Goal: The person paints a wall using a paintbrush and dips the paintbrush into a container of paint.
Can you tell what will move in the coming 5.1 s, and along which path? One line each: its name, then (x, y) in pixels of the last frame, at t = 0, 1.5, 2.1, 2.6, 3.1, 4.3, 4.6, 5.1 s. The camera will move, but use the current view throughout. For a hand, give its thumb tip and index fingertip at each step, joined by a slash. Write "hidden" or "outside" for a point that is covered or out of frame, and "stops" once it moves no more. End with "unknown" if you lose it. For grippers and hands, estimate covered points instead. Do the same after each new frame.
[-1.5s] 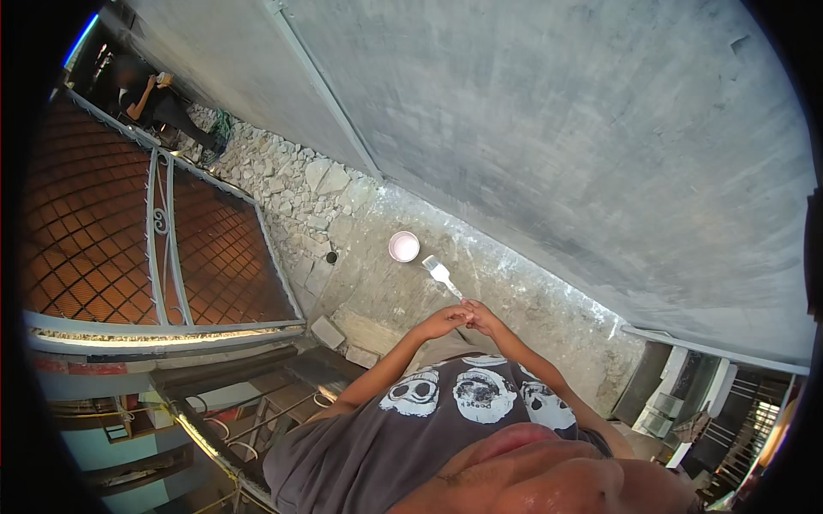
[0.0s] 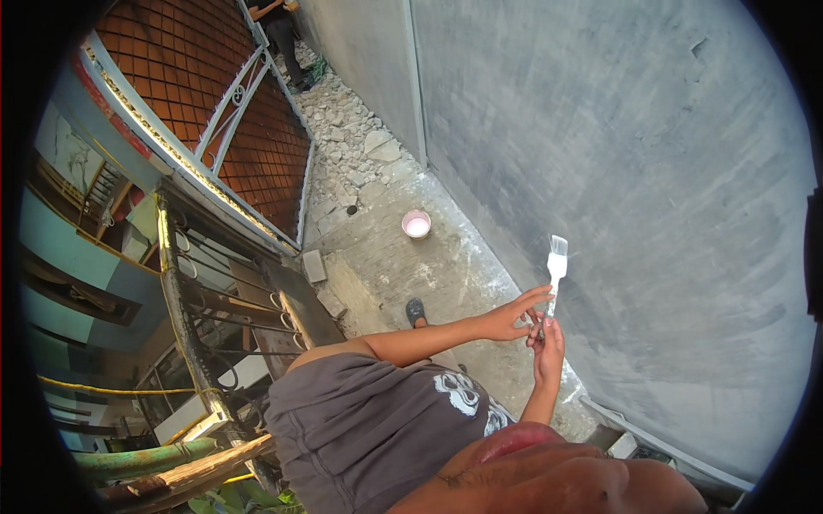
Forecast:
white paintbrush: (556, 274) (492, 156) (480, 155) (482, 188) (482, 197) (582, 292) (605, 358) (573, 351)
left hand: (528, 332)/(554, 299) (520, 234)/(522, 211) (494, 234)/(502, 186) (483, 228)/(479, 197) (490, 220)/(484, 204) (579, 350)/(601, 312) (572, 405)/(604, 389) (541, 394)/(565, 385)
right hand: (547, 320)/(537, 315) (559, 338)/(550, 338) (558, 340)/(549, 340) (553, 344)/(544, 344) unknown

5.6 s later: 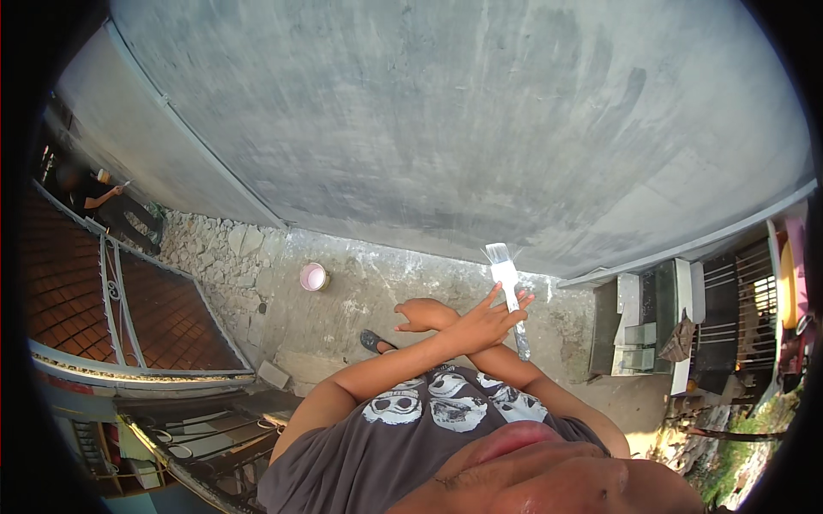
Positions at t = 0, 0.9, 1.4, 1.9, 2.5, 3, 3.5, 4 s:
white paintbrush: (508, 285) (469, 260) (463, 243) (475, 217) (668, 112) (618, 142) (658, 89) (618, 149)
left hand: (500, 336)/(515, 317) (468, 310)/(483, 292) (464, 291)/(475, 269) (472, 259)/(493, 230) (438, 230)/(450, 212) (417, 235)/(424, 225) (422, 226)/(430, 217) (425, 242)/(432, 233)
right hand: (401, 332)/(401, 313) (441, 339)/(443, 323) (471, 277)/(474, 274) (486, 257)/(496, 249) (661, 159)/(677, 152) (624, 182)/(634, 168) (662, 131)/(671, 120) (645, 169)/(644, 153)

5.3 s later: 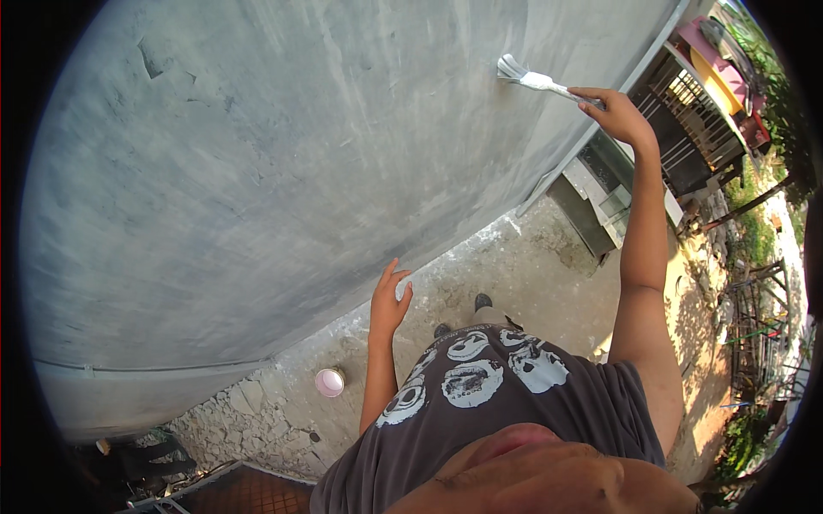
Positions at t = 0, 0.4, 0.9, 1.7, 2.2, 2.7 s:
white paintbrush: (547, 85) (617, 28) (539, 87) (523, 82) hidden (505, 60)
right hand: (583, 102)/(573, 86) (615, 49)/(611, 27) (574, 106)/(565, 90) (578, 95)/(565, 73) unknown

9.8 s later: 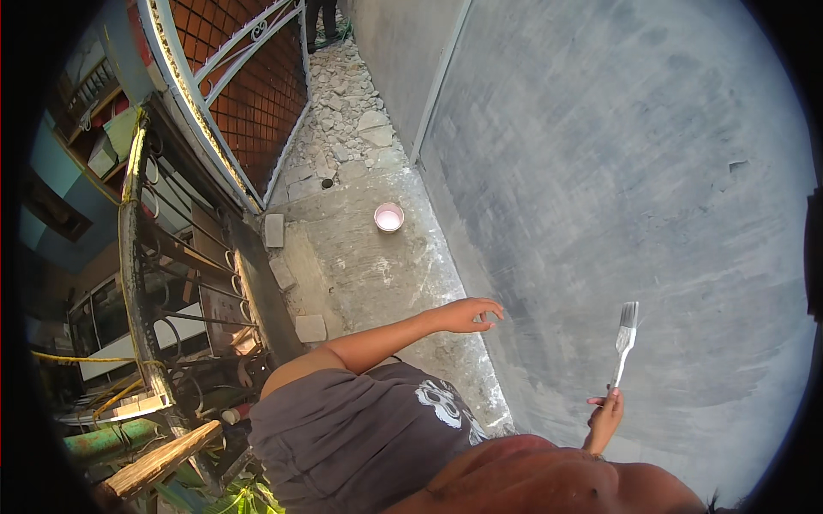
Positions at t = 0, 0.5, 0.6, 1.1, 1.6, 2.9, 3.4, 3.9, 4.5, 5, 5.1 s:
white paintbrush: (625, 346) (565, 320) (556, 308) (423, 325) (436, 215) (425, 217) (424, 129) (403, 228) (397, 218) (391, 230) (388, 230)
left hand: (491, 326)/(500, 317) (524, 385)/(532, 343) (526, 391)/(532, 341) (443, 369)/(437, 341) (399, 287)/(380, 250) (331, 251)/(338, 252) (354, 246)/(360, 253) (359, 300)/(365, 307) (360, 293)/(367, 302) stops
right hand: (616, 389)/(607, 386) (547, 371)/(549, 365) (536, 364)/(542, 357) (443, 352)/(433, 354) (427, 273)/(428, 274) (424, 234)/(425, 247) (436, 151)/(442, 154) (410, 235)/(415, 237) (405, 221)/(410, 223) (394, 236)/(395, 236) (394, 236)/(394, 236)

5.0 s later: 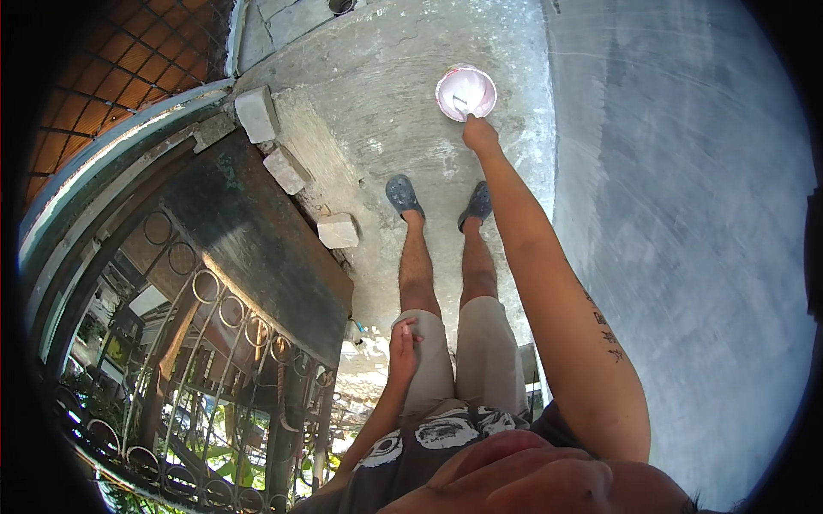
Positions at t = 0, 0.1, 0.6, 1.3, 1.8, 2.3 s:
white paintbrush: (465, 111) (461, 112) (472, 130) (498, 111) (510, 124) (475, 133)
right hand: (471, 127)/(472, 123) (471, 131)/(471, 125) (484, 163)/(482, 145) (503, 124)/(507, 116) (514, 152)/(519, 141) (491, 171)/(489, 151)

